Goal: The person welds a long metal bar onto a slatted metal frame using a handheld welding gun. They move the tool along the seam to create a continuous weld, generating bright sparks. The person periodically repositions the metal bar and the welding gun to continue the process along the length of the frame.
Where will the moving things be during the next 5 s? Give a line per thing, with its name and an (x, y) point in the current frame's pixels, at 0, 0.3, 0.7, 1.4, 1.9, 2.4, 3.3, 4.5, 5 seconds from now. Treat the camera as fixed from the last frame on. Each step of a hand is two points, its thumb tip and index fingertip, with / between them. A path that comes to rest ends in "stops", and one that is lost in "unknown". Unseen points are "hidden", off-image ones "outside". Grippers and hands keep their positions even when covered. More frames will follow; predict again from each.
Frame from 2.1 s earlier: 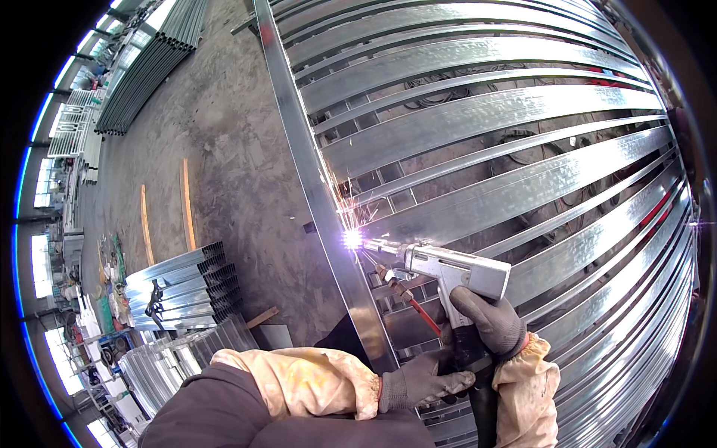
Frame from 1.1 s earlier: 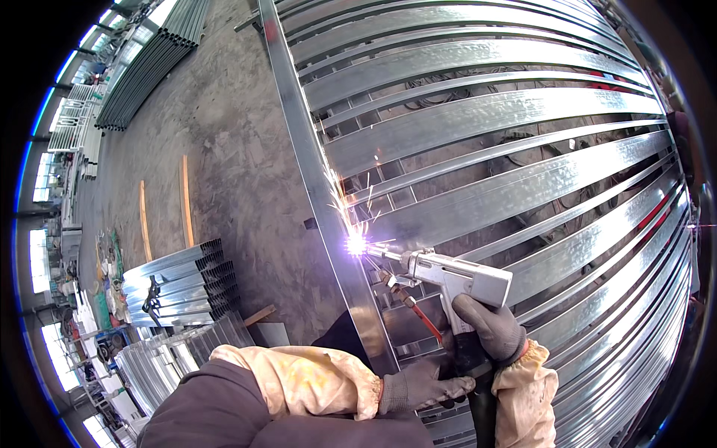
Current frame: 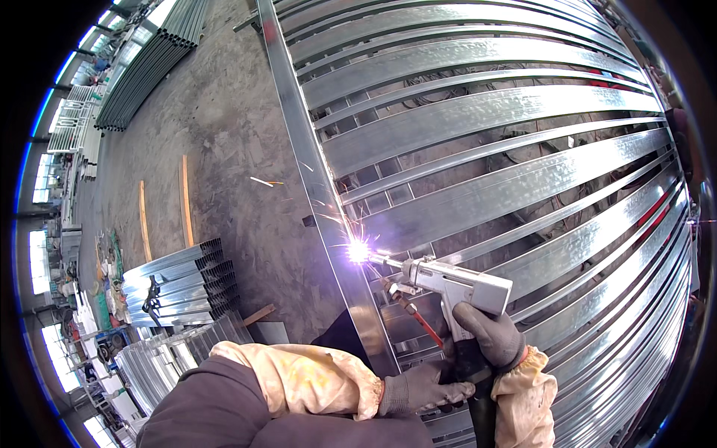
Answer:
silver handheld welding gun: (458, 287) (458, 290) (460, 294) (462, 301) (469, 320) (467, 318) (468, 325) (470, 344) (470, 346)
left hand: (465, 393)/(468, 383) (466, 395)/(468, 388) (469, 399)/(469, 394) (468, 404)/(470, 391) (473, 417)/(467, 419) (467, 414)/(467, 411) (476, 420)/(470, 419) (473, 429)/(464, 429) (474, 431)/(470, 428)
right hand: (459, 305)/(448, 320) (457, 322)/(447, 320) (458, 325)/(449, 319) (460, 326)/(449, 326) (470, 343)/(455, 342) (466, 341)/(455, 342) (467, 349)/(458, 344) (470, 369)/(461, 362) (470, 371)/(460, 362)

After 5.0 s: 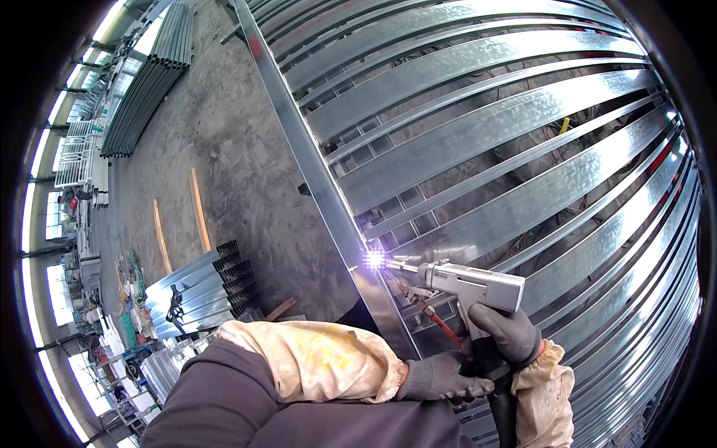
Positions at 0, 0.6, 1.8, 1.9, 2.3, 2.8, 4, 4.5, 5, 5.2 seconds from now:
silver handheld welding gun: (472, 287) (474, 292) (476, 303) (478, 305) (478, 307) (479, 312) (483, 321) (481, 322) stops
left hand: (490, 386)/(487, 386) (492, 392)/(484, 392) (495, 400)/(482, 384) (496, 399)/(485, 387) (487, 401)/(483, 395) (490, 405)/(483, 403) (495, 410)/(485, 411) (493, 410)/(477, 414) stops
right hand: (473, 311)/(464, 306) (475, 317)/(464, 319) (478, 329)/(467, 329) (479, 331)/(468, 331) (479, 334)/(469, 333) (480, 337)/(469, 338) (484, 344)/(472, 345) (483, 347)/(470, 347) (485, 350)/(472, 350) (484, 352)/(472, 353)

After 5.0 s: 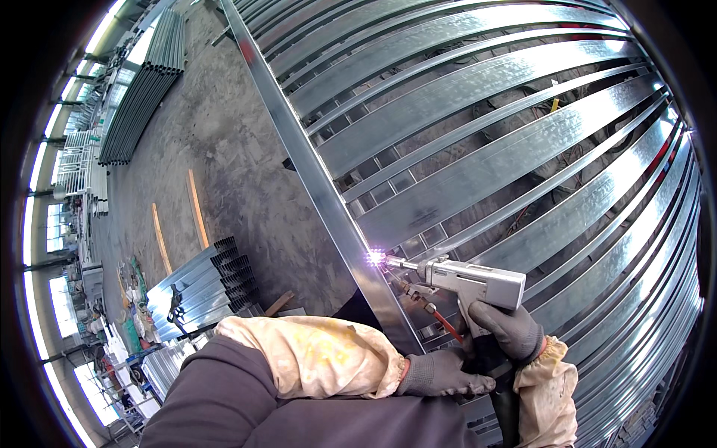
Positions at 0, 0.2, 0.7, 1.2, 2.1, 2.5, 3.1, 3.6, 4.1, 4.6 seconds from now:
silver handheld welding gun: (470, 283) (470, 284) (474, 287) (515, 331) hidden outside (493, 304) stops
left hand: (491, 383)/(470, 388) (493, 383)/(472, 390) (493, 389)/(472, 387) (495, 438)/(491, 425) unknown
right hand: (474, 305)/(462, 310) (473, 307)/(461, 312) (475, 313)/(463, 307) (509, 371)/(496, 350) unknown

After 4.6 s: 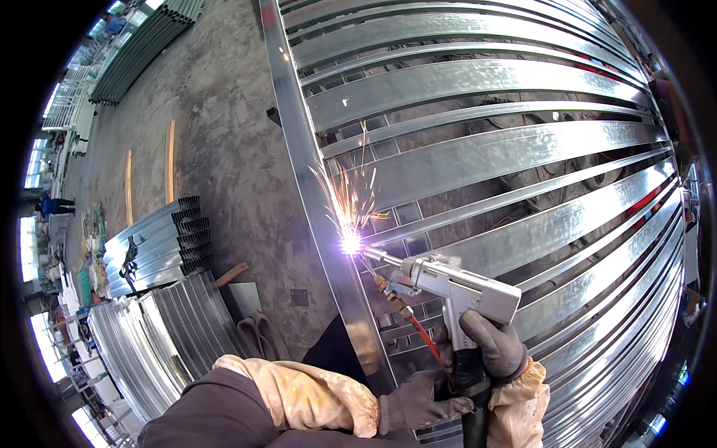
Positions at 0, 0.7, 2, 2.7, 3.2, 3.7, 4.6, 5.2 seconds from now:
silver handheld welding gun: (465, 293) (466, 298) (468, 321) (468, 325) (469, 330) (469, 334) (471, 343) (472, 349)
left hand: (457, 378)/(467, 392) (459, 405)/(469, 392) (471, 426)/(475, 406) (463, 416)/(474, 402) (469, 432)/(472, 407) (468, 436)/(473, 401) (469, 439)/(468, 414) (468, 442)/(467, 426)
right hand: (465, 312)/(446, 320) (465, 317)/(447, 330) (469, 342)/(450, 354) (470, 348)/(452, 349) (469, 354)/(453, 356) (469, 359)/(454, 364) (471, 367)/(456, 364) (472, 372)/(455, 369)

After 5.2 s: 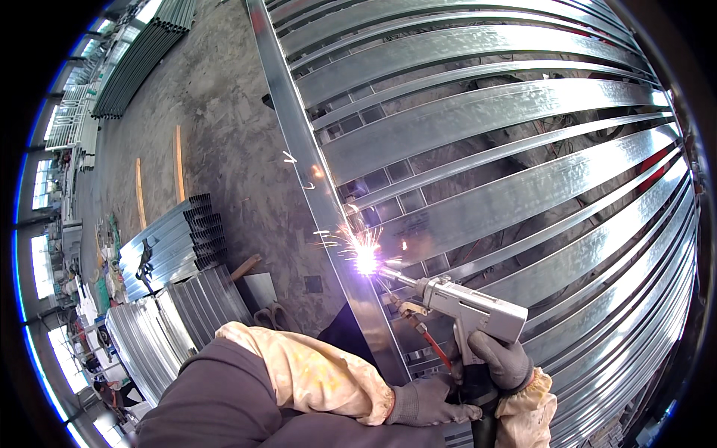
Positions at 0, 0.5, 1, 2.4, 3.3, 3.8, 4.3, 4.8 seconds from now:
silver handheld welding gun: (474, 311) (475, 316) (476, 318) (473, 330) (472, 329) (475, 336) (476, 338) (491, 349)
left hand: (475, 417)/(475, 400) (478, 418)/(472, 408) (477, 420)/(468, 408) (474, 419)/(464, 414) (475, 420)/(463, 416) (480, 424)/(461, 425) (479, 426)/(455, 427) (482, 436)/(460, 437)
right hand: (473, 334)/(457, 333) (475, 339)/(458, 338) (473, 344)/(458, 342) (478, 354)/(459, 364) (478, 352)/(460, 361) (479, 356)/(461, 368) (477, 362)/(462, 365) (490, 371)/(471, 372)

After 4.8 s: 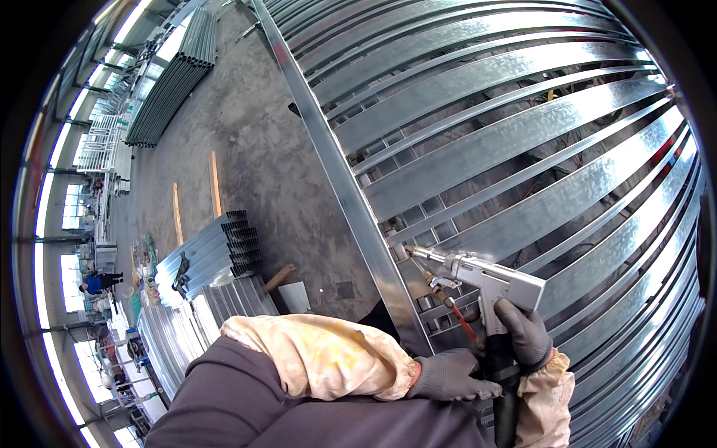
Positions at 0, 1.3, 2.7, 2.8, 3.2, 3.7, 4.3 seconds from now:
silver handheld welding gun: (496, 282) (487, 291) (490, 304) (490, 305) (491, 308) (493, 312) (494, 318)
left hand: (502, 390)/(479, 396) (502, 394)/(480, 399) (500, 407)/(477, 410) (499, 408)/(478, 410) (496, 409)/(473, 412) (497, 415)/(476, 417) (496, 419)/(476, 421)
right hand: (498, 302)/(480, 310) (490, 309)/(476, 318) (493, 319)/(478, 335) (492, 322)/(479, 333) (494, 327)/(480, 335) (494, 331)/(482, 335) (497, 337)/(481, 335)

